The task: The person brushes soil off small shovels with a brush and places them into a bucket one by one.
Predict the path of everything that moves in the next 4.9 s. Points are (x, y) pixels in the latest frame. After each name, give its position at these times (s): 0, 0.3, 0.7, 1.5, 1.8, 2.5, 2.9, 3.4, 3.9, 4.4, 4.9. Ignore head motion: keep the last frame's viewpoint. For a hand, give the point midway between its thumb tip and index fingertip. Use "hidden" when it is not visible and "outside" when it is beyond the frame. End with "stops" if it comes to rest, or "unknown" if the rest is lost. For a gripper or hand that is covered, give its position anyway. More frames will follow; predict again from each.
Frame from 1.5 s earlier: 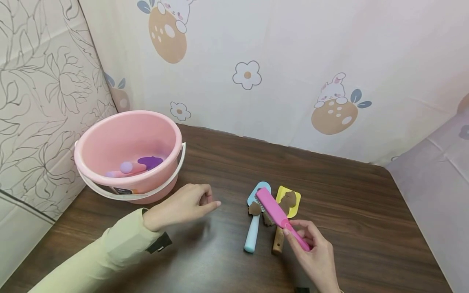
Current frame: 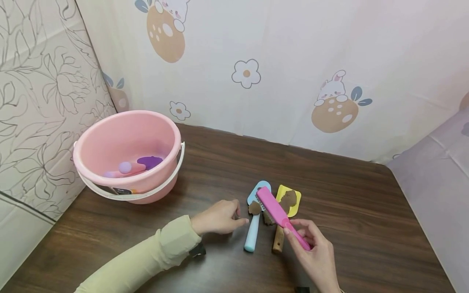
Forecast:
pink scrub brush: (279, 215) (280, 215) (280, 215) (280, 216) (279, 215) (276, 217) (265, 226) (266, 224) (268, 223) (278, 217) (281, 214)
light blue shovel: (255, 217) (255, 217) (256, 218) (253, 217) (247, 217) (240, 218) (241, 220) (243, 221) stops
left hand: (250, 221) (257, 227) (262, 229) (260, 230) (256, 229) (248, 232) (248, 235) (250, 235) (249, 238) stops
right hand: (296, 229) (296, 229) (296, 229) (296, 230) (296, 230) (292, 231) (282, 238) (282, 237) (285, 236) (294, 232) (299, 229)

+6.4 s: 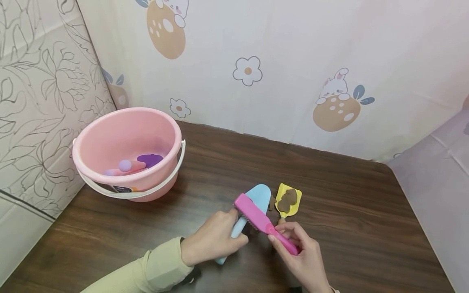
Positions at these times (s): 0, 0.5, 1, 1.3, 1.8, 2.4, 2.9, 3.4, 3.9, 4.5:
pink scrub brush: (263, 222) (297, 206) (280, 211) (260, 222) (274, 211) (283, 210) (262, 220) (301, 207) (284, 215) (258, 231)
right hand: (282, 237) (310, 224) (298, 230) (280, 236) (295, 227) (299, 226) (281, 237) (313, 222) (298, 228) (270, 242)

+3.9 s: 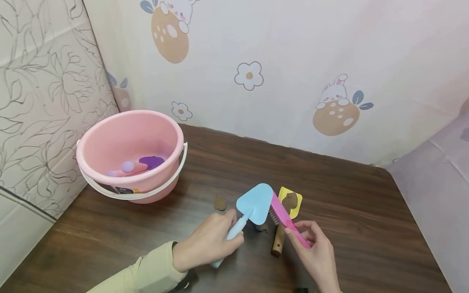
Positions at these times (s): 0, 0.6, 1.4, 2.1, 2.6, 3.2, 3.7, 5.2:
pink scrub brush: (284, 217) (258, 233) (275, 226) (285, 216) (260, 232) (278, 219) (306, 209) (297, 212)
light blue shovel: (245, 217) (246, 216) (247, 221) (246, 218) (247, 218) (250, 218) (249, 223) (185, 167)
left hand: (242, 236) (246, 233) (245, 238) (245, 236) (247, 234) (248, 235) (247, 241) (186, 187)
right hand: (298, 230) (270, 244) (288, 234) (297, 230) (272, 243) (288, 231) (315, 224) (309, 228)

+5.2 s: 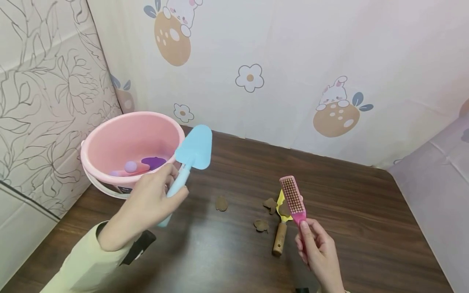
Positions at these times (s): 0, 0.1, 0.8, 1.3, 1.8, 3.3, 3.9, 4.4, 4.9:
light blue shovel: (186, 167) (183, 165) (165, 159) (158, 161) (147, 158) (151, 160) (144, 166) (128, 169) (125, 170)
left hand: (187, 186) (183, 184) (162, 177) (154, 178) (143, 173) (146, 166) (141, 165) stops

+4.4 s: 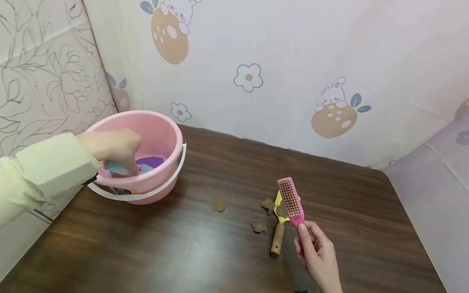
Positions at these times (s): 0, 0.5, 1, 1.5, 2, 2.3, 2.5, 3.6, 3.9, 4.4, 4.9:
left hand: (140, 166) (138, 166) (140, 163) (150, 161) (187, 186) (199, 201) (204, 207) (243, 226) (257, 233) (274, 240) (287, 239)

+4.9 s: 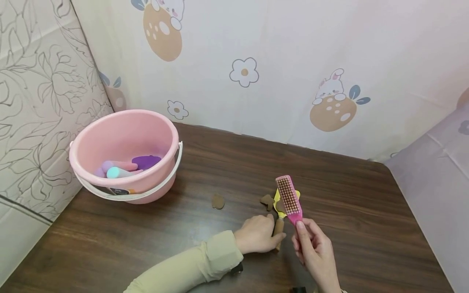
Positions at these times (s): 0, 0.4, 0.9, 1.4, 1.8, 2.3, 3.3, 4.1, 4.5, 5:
pink scrub brush: (293, 212) (295, 212) (294, 212) (295, 213) (295, 212) (294, 213) (276, 220) (271, 219) (279, 212) (300, 205)
yellow shovel with wooden handle: (281, 217) (281, 217) (281, 217) (281, 217) (279, 216) (266, 216) (248, 218) (247, 220) stops
left hand: (285, 235) (290, 239) (290, 236) (286, 235) (286, 231) (271, 227) (250, 235) (249, 239) (249, 242) (247, 244)
right hand: (305, 227) (307, 228) (306, 228) (306, 227) (307, 228) (307, 228) (289, 232) (289, 231) (296, 226) (315, 221)

